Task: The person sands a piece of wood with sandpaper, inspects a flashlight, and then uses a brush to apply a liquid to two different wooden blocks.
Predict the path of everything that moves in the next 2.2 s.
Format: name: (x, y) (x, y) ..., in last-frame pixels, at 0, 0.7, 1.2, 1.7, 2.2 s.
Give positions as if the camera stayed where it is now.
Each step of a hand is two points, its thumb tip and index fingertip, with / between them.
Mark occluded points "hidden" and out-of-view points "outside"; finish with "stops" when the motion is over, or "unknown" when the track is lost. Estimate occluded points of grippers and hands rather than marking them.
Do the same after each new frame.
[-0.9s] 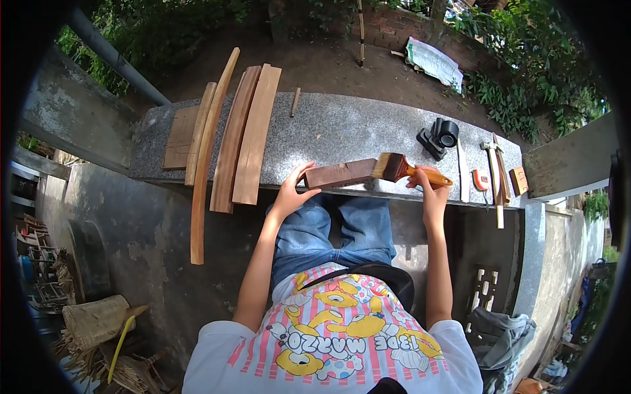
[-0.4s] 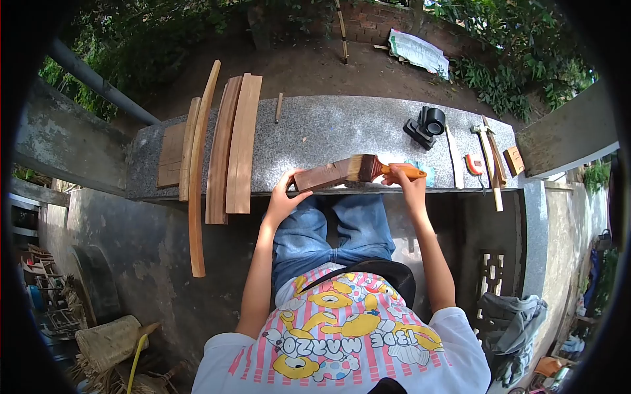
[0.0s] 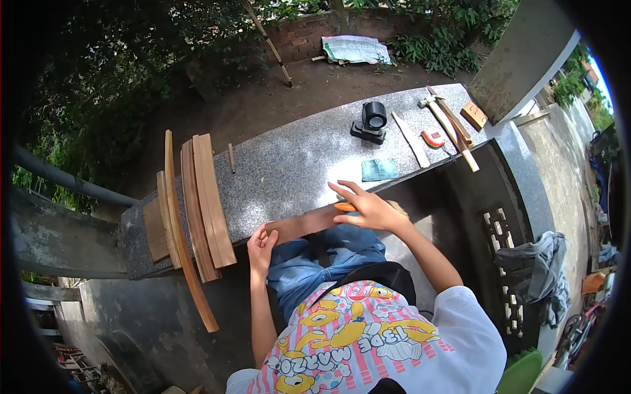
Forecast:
reddish-brown wooden block: (304, 225) (430, 165) (431, 137) (421, 139) (421, 139)
paintbrush with orange handle: (355, 208) (455, 189) (448, 155) (427, 171) (388, 198)
left hand: (273, 232)/(273, 223) (304, 235)/(311, 229) (276, 250)/(284, 245) (216, 236)/(202, 232) (185, 257)/(173, 266)
right hand: (340, 220)/(336, 192) (435, 190)/(450, 192) (433, 156)/(448, 155) (414, 165)/(415, 158) (366, 196)/(363, 188)

